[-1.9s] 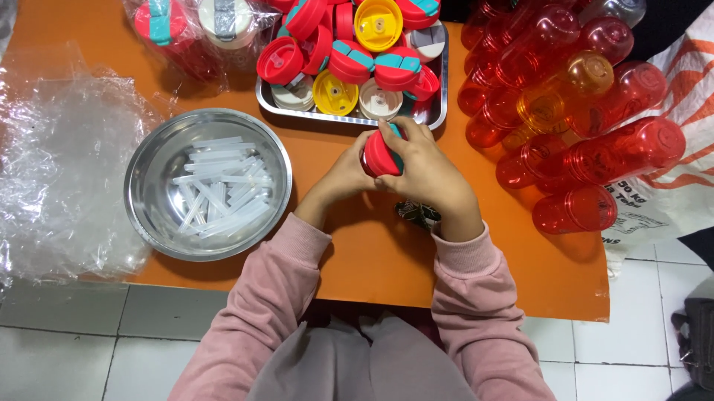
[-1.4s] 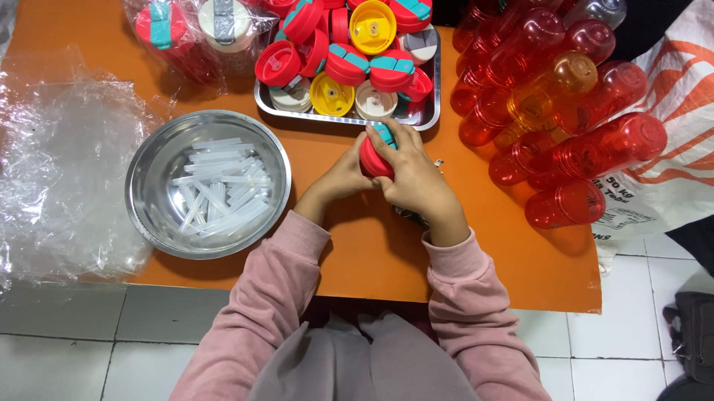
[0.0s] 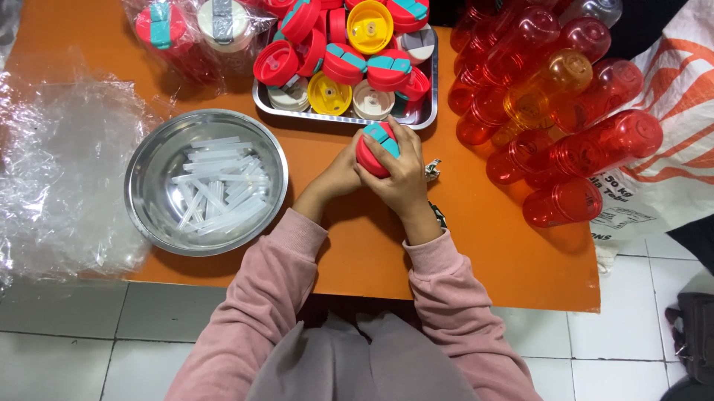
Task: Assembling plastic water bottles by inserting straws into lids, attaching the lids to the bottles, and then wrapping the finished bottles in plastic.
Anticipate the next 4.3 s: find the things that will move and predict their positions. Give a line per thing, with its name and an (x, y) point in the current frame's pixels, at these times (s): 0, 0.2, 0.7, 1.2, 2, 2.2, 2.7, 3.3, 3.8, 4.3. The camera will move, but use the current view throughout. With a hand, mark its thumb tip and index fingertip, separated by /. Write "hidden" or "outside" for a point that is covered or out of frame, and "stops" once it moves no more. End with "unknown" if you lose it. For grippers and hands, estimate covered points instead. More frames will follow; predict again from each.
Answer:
left hand: (386, 183)/(386, 135) (381, 183)/(381, 135) (382, 185)/(383, 136) (383, 187)/(384, 137) (386, 187)/(384, 136) (385, 186)/(382, 135) (385, 177)/(372, 125) stops
right hand: (356, 162)/(364, 135) (355, 168)/(360, 142) (356, 171)/(361, 146) (358, 174)/(363, 148) (361, 177)/(369, 136) (372, 174)/(382, 127) (353, 169)/(387, 126) (346, 165)/(376, 121) (351, 167)/(375, 123) (362, 165)/(377, 131)

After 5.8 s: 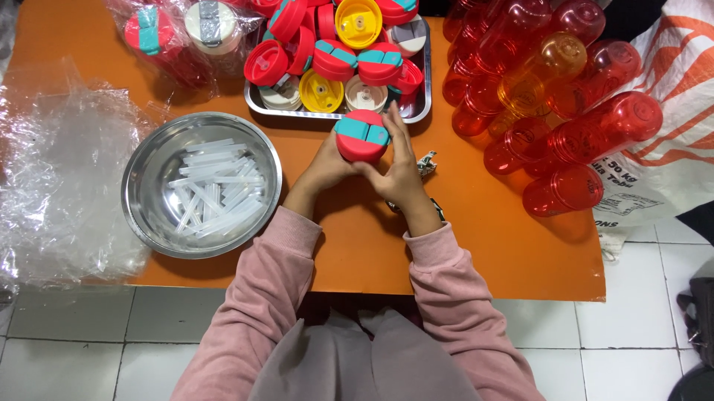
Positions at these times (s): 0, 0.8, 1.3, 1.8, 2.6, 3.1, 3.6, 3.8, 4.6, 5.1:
red lid with teal flip tab: (363, 135) (364, 140) (367, 141) (369, 148) (367, 150) (363, 149) stops
clear plastic bag: hidden hidden hidden hidden hidden hidden hidden hidden (31, 204) (70, 139)
left hand: (380, 174)/(362, 122) (380, 176)/(370, 124) (380, 180)/(374, 125) (377, 187)/(373, 133) (374, 180)/(357, 130) (362, 184)/(343, 135) (148, 232)/(142, 226) (59, 222)/(50, 216) (81, 233)/(80, 232) (74, 234)/(68, 226)
right hand: (351, 163)/(383, 114) (358, 169)/(392, 113) (347, 170)/(387, 113) (345, 172)/(375, 119) (341, 170)/(377, 128) (342, 177)/(374, 126) (224, 199)/(218, 181) (142, 242)/(131, 227) (71, 246)/(75, 192) (115, 195)/(102, 179)

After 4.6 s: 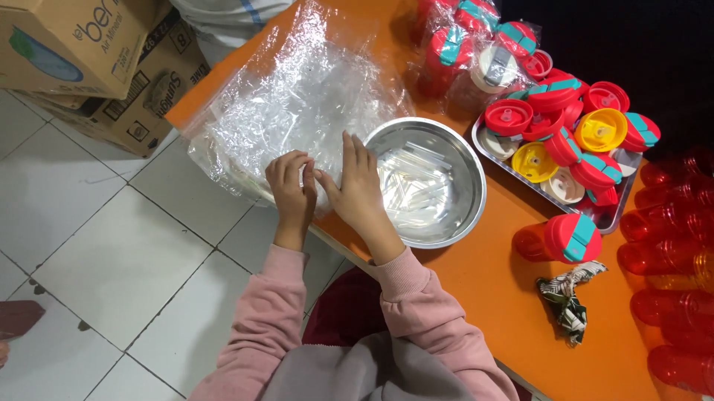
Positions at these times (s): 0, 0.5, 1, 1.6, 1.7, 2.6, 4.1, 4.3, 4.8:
clear plastic bag: (307, 123) (405, 105) (450, 134) (555, 234) (583, 240) (588, 222) (595, 237) (588, 227) (583, 218)
left hand: (311, 161)/(311, 161) (306, 159)/(300, 149) (309, 168)/(306, 160) (466, 210)/(477, 201) (480, 214)/(493, 206) (512, 179)/(515, 185) (577, 228)/(592, 220) (574, 216)/(588, 209) (566, 206)/(585, 202)
right hand: (315, 172)/(345, 134) (394, 160)/(399, 145) (438, 184)/(459, 173) (569, 248)/(621, 259) (631, 265)/(678, 274) (688, 243)/(687, 245) (628, 225)/(611, 225) (642, 243)/(625, 220) (589, 241)/(590, 234)

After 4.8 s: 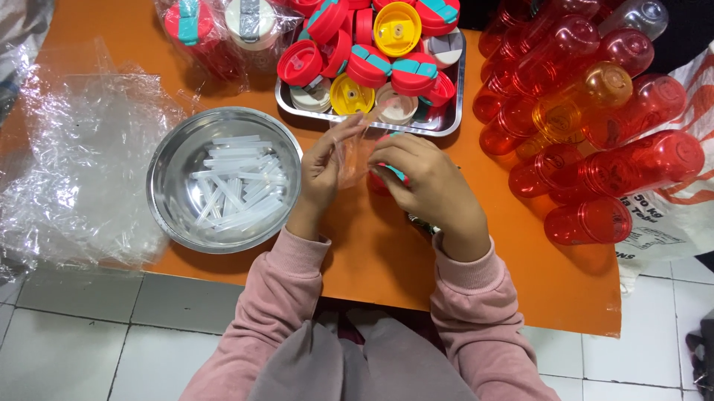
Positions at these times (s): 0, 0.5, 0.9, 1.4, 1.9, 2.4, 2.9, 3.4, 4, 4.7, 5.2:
red lid with teal flip tab: (390, 165) (390, 165) (390, 165) (390, 165) (390, 165) (390, 165) (390, 165) (392, 161) (385, 167) (518, 137) (462, 150)
translucent red bottle: (380, 182) (380, 182) (380, 182) (380, 182) (380, 182) (380, 182) (380, 182) (382, 179) (377, 183) (457, 133) (413, 146)
clear plastic bag: (359, 147) (350, 144) (288, 133) (266, 135) (265, 135) (278, 140) (347, 147) (350, 150) (352, 153) (372, 147) (380, 157)
left hand: (340, 142)/(360, 128) (313, 130)/(328, 123) (257, 133)/(269, 118) (252, 141)/(254, 126) (237, 143)/(243, 131) (248, 148)/(263, 134) (318, 139)/(336, 130) (314, 134)/(333, 126) (315, 134)/(333, 125) (345, 141)/(356, 126) (358, 150)/(368, 135)
right hand: (374, 167)/(367, 162) (392, 156)/(387, 127) (353, 188)/(357, 183) (322, 199)/(338, 169) (343, 188)/(346, 200) (400, 160)/(399, 147) (400, 208)/(394, 140) (385, 188)/(382, 144) (371, 205)/(378, 141) (488, 174)/(535, 93) (437, 189)/(460, 116)

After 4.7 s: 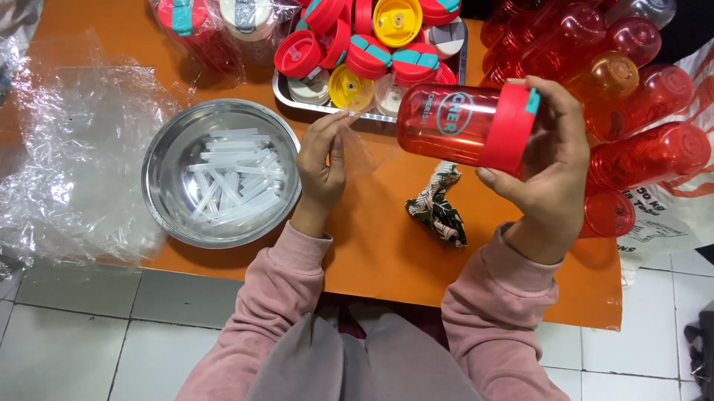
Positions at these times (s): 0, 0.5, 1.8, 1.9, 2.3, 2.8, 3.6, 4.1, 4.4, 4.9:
red lid with teal flip tab: (514, 129) (457, 142) (385, 134) (375, 127) (370, 127) (396, 153) (386, 140) (377, 146) (373, 150) (382, 154)
translucent red bottle: (452, 125) (408, 139) (368, 165) (368, 171) (371, 175) (370, 173) (372, 180) stops
clear plastic bag: (366, 140) (375, 150) (368, 163) (367, 161) (371, 162) (379, 167) (372, 175) (371, 179) stops
left hand: (338, 134)/(349, 118) (352, 143)/(362, 127) (395, 185)/(372, 127) (381, 182)/(367, 135) (372, 179)/(367, 138) (393, 200)/(386, 138) (349, 153)/(381, 119) (348, 133)/(347, 142) (351, 133)/(350, 138) (352, 136)/(356, 129)
right hand: (484, 168)/(532, 82) (431, 183)/(455, 107) (425, 149)/(436, 81) (411, 144)/(424, 87) (410, 111)/(401, 106) (417, 113)/(415, 118) (374, 177)/(386, 115) (370, 182)/(371, 117) (366, 191)/(367, 123) (398, 192)/(395, 155)

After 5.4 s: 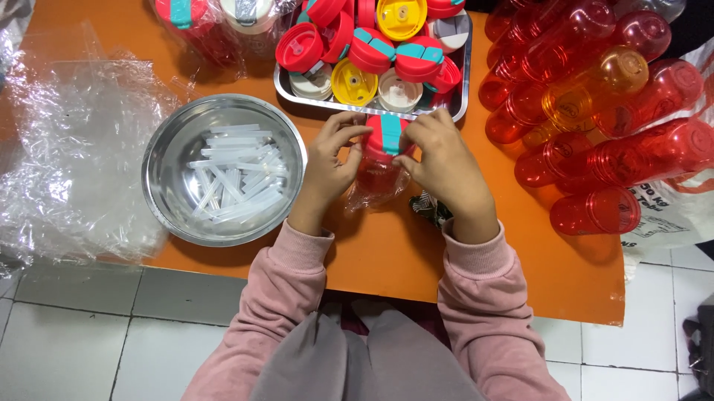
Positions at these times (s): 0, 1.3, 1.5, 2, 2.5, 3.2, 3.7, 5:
red lid with teal flip tab: (388, 137) (389, 141) (389, 144) (383, 144) (389, 140) (401, 153) (394, 161) (391, 152)
translucent red bottle: (378, 172) (379, 171) (380, 175) (378, 171) (381, 176) (385, 183) (381, 193) (384, 173)
clear plastic bag: (378, 172) (378, 173) (381, 173) (380, 164) (384, 149) (393, 171) (391, 168) (392, 155)
left hand: (360, 141)/(373, 130) (392, 186)/(363, 112) (396, 185)/(371, 120) (403, 180)/(364, 102) (395, 173)/(349, 103) (371, 132)/(410, 141) (368, 144)/(392, 137) (385, 158)/(383, 130)
right hand: (399, 163)/(404, 152) (396, 165)/(394, 151) (385, 169)/(389, 136) (375, 180)/(370, 150) (365, 170)/(362, 162) (408, 150)/(402, 150) (416, 137)/(410, 140) (419, 133)/(414, 127)

